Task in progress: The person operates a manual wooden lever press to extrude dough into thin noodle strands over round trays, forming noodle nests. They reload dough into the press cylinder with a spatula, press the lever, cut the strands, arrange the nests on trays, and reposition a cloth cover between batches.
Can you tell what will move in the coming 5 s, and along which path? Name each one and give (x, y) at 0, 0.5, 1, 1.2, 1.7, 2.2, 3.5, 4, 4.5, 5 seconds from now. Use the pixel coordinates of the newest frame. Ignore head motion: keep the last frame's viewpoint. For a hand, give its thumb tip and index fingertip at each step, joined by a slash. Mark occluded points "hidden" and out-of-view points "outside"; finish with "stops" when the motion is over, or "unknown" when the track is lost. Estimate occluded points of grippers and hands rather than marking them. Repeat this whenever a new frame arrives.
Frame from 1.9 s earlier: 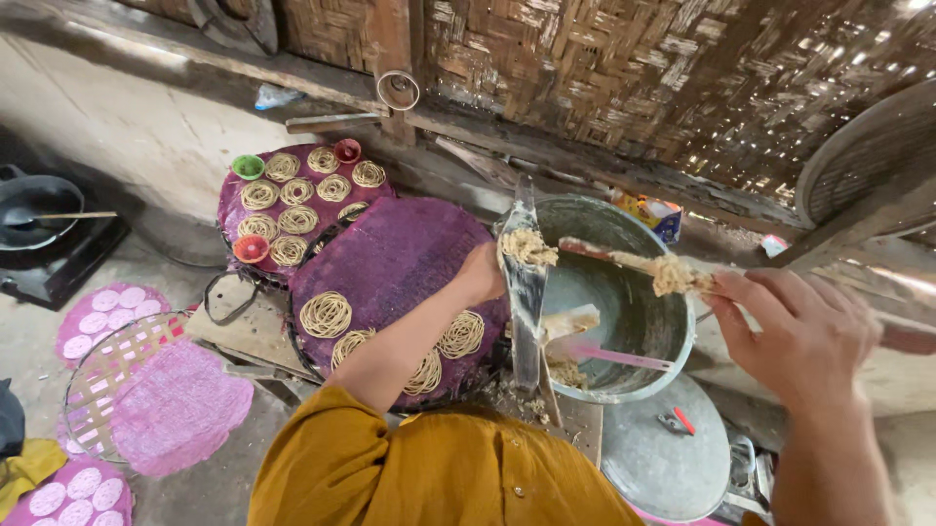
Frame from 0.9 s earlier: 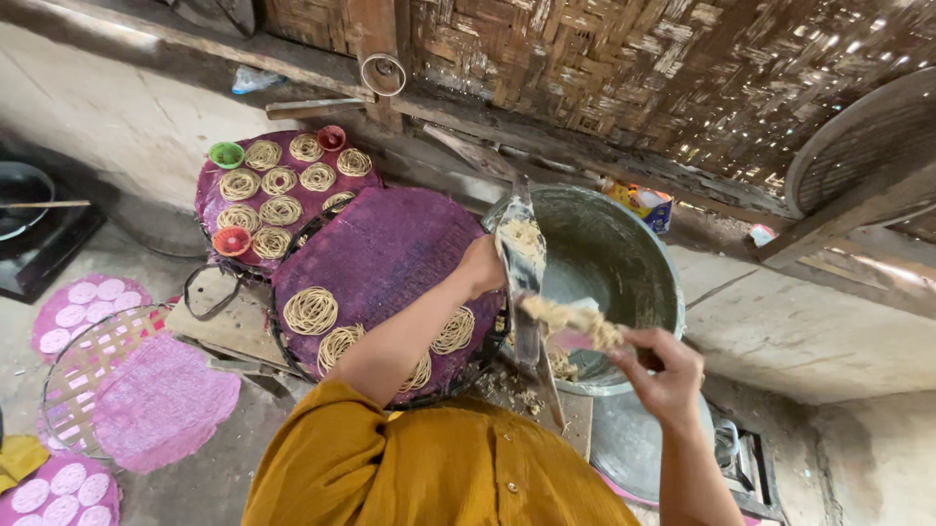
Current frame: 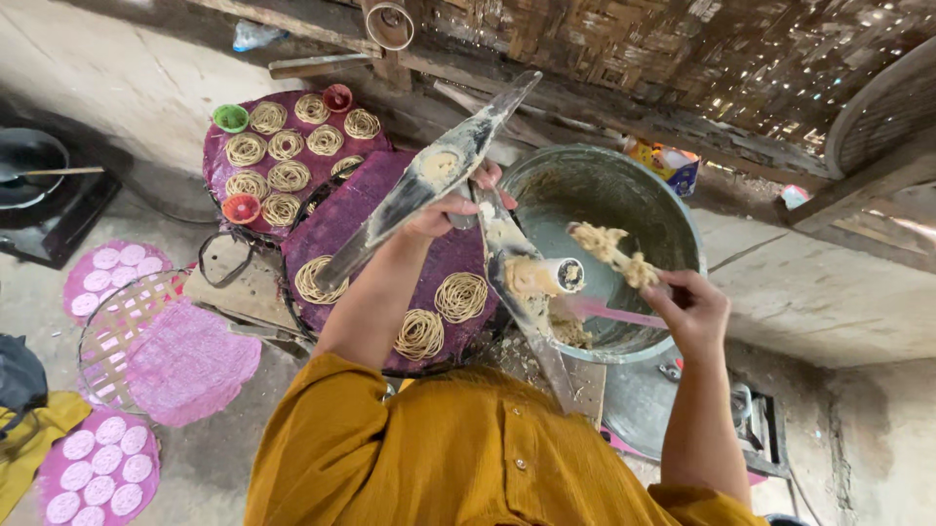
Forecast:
wooden press handle with metal cylinder: (439, 167) (407, 155) (463, 210) (473, 221) (313, 156) (375, 224) (414, 297) (424, 264) (432, 271) (410, 276)
wooden press handle with white plunger: (515, 273) (503, 242) (523, 187) (515, 184) (451, 194) (507, 245) (492, 249) (461, 237) (464, 247) (450, 263)
long wooden dough spatula: (651, 278) (605, 305) (597, 269) (583, 267) (587, 319) (617, 353) hidden hidden hidden hidden
left hand: (472, 209)/(485, 183) (448, 185)/(453, 155) (435, 156)/(484, 156) (449, 176)/(480, 164) (375, 167)/(365, 130) (409, 253)/(405, 179) (322, 227)/(322, 78) (295, 124)/(329, 133) (277, 128)/(312, 140) (271, 150)/(302, 168)
right hand: (648, 289)/(659, 277) (604, 313)/(619, 298) (600, 282)/(616, 274) (591, 278)/(606, 267) (574, 306)/(574, 300) (540, 281)/(485, 263) (577, 302)/(486, 310) (525, 278)/(505, 281) (545, 311)/(535, 300) (527, 331)/(511, 310)

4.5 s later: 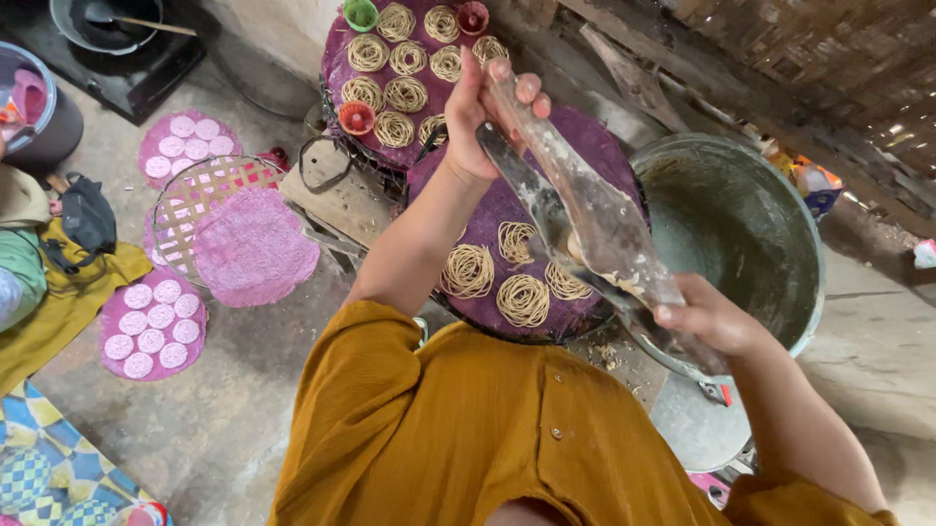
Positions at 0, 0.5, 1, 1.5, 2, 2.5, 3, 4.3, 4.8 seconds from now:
wooden press handle with metal cylinder: (563, 241) (541, 241) (568, 222) (510, 177) (505, 188) (489, 187) (547, 179) (632, 195) (625, 233)
wooden press handle with white plunger: (607, 226) (588, 239) (610, 216) (541, 161) (544, 170) (523, 181) (589, 166) (659, 190) (649, 232)
left hand: (460, 48)/(498, 72) (445, 71)/(478, 101) (496, 41)/(560, 34) outside outside (357, 17)/(420, 0) outside outside (577, 59)/(637, 62)
right hand: (661, 311)/(640, 293) (640, 326)/(615, 297) (658, 300)/(634, 275) (591, 218)/(579, 232) (595, 241)/(591, 232) (570, 249)/(568, 238) (647, 247)/(621, 243) (693, 262)/(693, 241) (676, 297)/(677, 278)

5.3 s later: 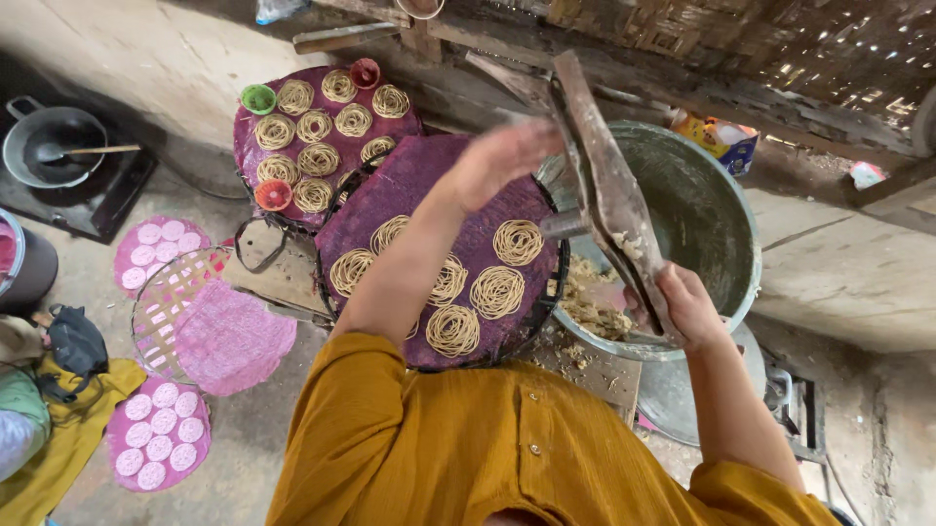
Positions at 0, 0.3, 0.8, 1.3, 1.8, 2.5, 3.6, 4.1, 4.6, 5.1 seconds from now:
wooden press handle with metal cylinder: (592, 216) (607, 220) (647, 287) (559, 236) (513, 213) (478, 221) (553, 242) (623, 258) (595, 208) (637, 244)
wooden press handle with white plunger: (620, 205) (642, 213) (756, 331) (743, 284) (676, 254) (645, 242) (574, 311) (585, 313) (580, 293) (600, 312)
long wooden dough spatula: (643, 329) (643, 329) (643, 329) (643, 329) (674, 336) (623, 324) (753, 290) (818, 252) (830, 258) (753, 248)
left hand: (519, 139)/(558, 118) (594, 222)/(587, 211) (604, 281)/(608, 266) (600, 267)/(614, 237) (576, 236)/(574, 205) (542, 246)/(539, 210) (563, 281)/(570, 241) (610, 283)/(616, 246) (588, 237)/(583, 217) (619, 260)/(619, 236)
right hand: (666, 262)/(631, 275) (664, 240)/(635, 245) (755, 305)/(799, 276) (829, 338)/(860, 327) (649, 328)/(655, 324) (572, 278)/(576, 255) (765, 313)/(751, 290) (785, 280)/(782, 236) (807, 265)/(827, 251) (720, 269)/(742, 253)

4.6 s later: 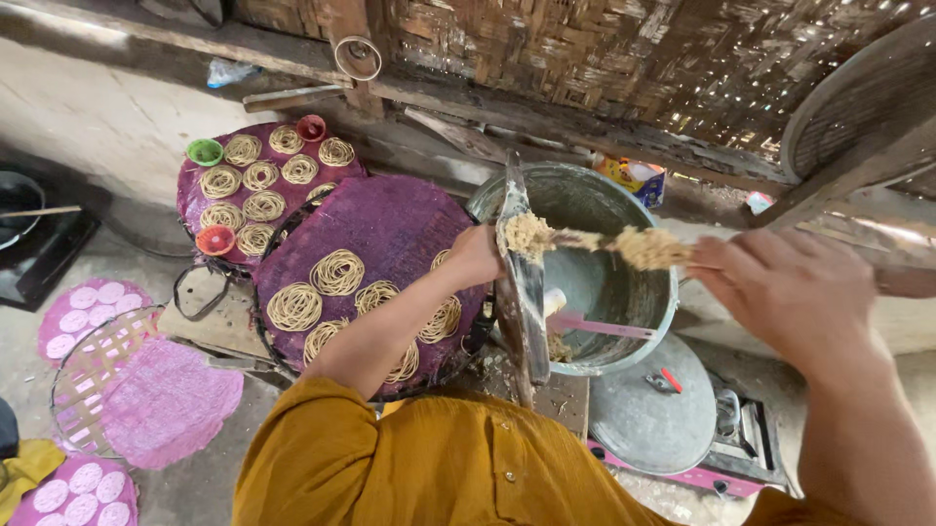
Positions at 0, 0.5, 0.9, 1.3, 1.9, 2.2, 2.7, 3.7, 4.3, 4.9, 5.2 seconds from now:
wooden press handle with metal cylinder: (521, 238) (559, 267) (525, 237) (541, 253) (521, 230) (533, 234) (515, 226) (463, 203) (377, 169) (486, 227) (461, 183)
wooden press handle with white plunger: (515, 319) (532, 335) (519, 316) (524, 319) (525, 313) (547, 311) (533, 310) (522, 290) (481, 284) (520, 261) (510, 270)
long wooden dough spatula: (702, 259) (645, 258) (693, 251) (674, 243) (670, 238) (597, 275) (601, 289) (644, 272) (576, 289) (663, 271) (640, 289)
left hand: (516, 265)/(512, 247) (544, 284)/(544, 262) (519, 268)/(512, 248) (525, 275)/(521, 258) (514, 255)/(510, 237) (526, 257)/(522, 236) (519, 240)/(509, 225) (501, 230)/(507, 207) (391, 200)/(404, 184) (505, 237)/(506, 187) (497, 200)/(502, 169)
right hand: (681, 264)/(696, 252) (615, 276)/(635, 262) (678, 248)/(680, 244) (645, 250)/(648, 245) (662, 241)/(678, 223) (598, 283)/(602, 275) (605, 298)/(614, 285) (638, 283)/(642, 270) (568, 297)/(573, 286) (653, 273)/(668, 270) (630, 285)/(641, 282)

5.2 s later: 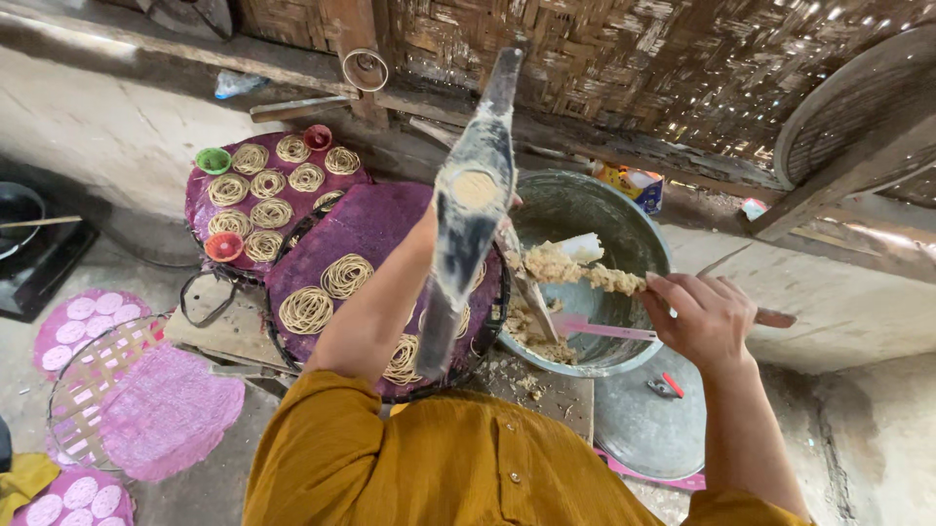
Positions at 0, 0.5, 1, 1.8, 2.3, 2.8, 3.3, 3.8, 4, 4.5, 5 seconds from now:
wooden press handle with metal cylinder: (474, 188) (303, 163) (380, 258) (417, 257) (419, 260) (437, 233) (417, 230) (410, 239) (432, 260) (457, 225) (453, 210)
wooden press handle with white plunger: (522, 273) (468, 246) (509, 284) (427, 221) (482, 221) (467, 211) (451, 212) (442, 223) (464, 243) (493, 209) (478, 188)
long wooden dough spatula: (651, 289) (589, 336) stops
left hand: (510, 205)/(514, 175) (362, 191)/(365, 163) (390, 286)/(406, 184) (413, 275)/(408, 247) (324, 180)/(355, 56) (307, 112)/(353, 108) (286, 116)/(324, 114) (269, 126)/(305, 130) (299, 148)/(334, 154) (338, 103)/(386, 95) (340, 96)/(383, 85)
right hand: (641, 286)/(652, 282) (565, 339)/(573, 331) (568, 291)/(473, 277) (443, 301)/(449, 214) (544, 265)/(477, 276) (514, 240)/(504, 263) (519, 260)/(511, 276) (507, 273)/(499, 271) (519, 288)/(513, 291) (557, 250)/(535, 259) (533, 224)/(531, 250)

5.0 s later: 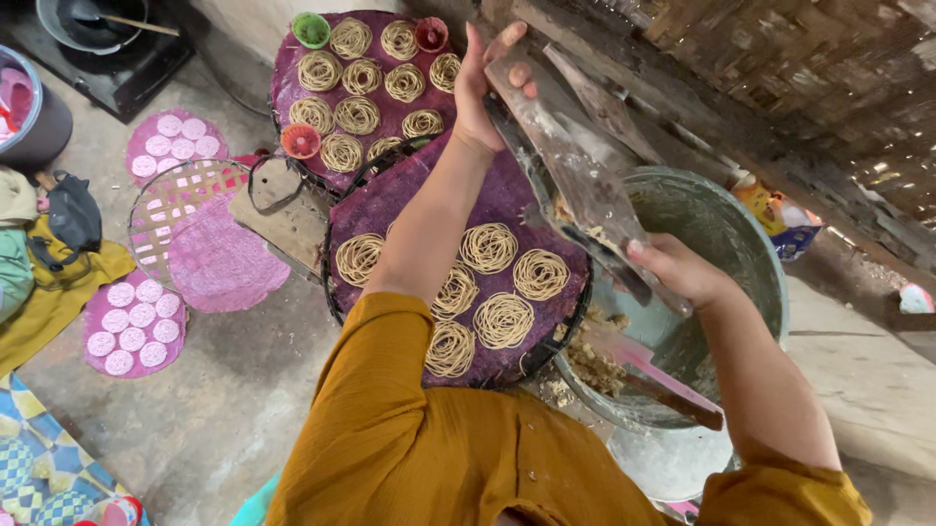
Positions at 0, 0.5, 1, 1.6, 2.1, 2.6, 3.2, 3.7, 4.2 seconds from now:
wooden press handle with metal cylinder: (550, 202) (558, 208) (545, 213) (568, 186) (473, 179) (478, 184) (476, 194) (514, 183) (604, 200)
wooden press handle with white plunger: (589, 187) (598, 201) (582, 207) (611, 173) (501, 159) (505, 168) (501, 181) (542, 166) (639, 194)
left hand: (467, 19)/(527, 16) (462, 22)/(522, 12) (441, 33)/(508, 24) outside/(530, 1) (337, 4)/outside (328, 6)/outside (338, 32)/(402, 9) (357, 3)/outside (591, 229)/(580, 201)
right hand: (635, 249)/(617, 268) (640, 264)/(628, 263) (625, 273)/(618, 263) (662, 254)/(634, 249) (563, 209)/(559, 220) (564, 221)/(570, 208) (553, 235)/(563, 203) (592, 226)/(587, 207) (659, 253)/(624, 265)

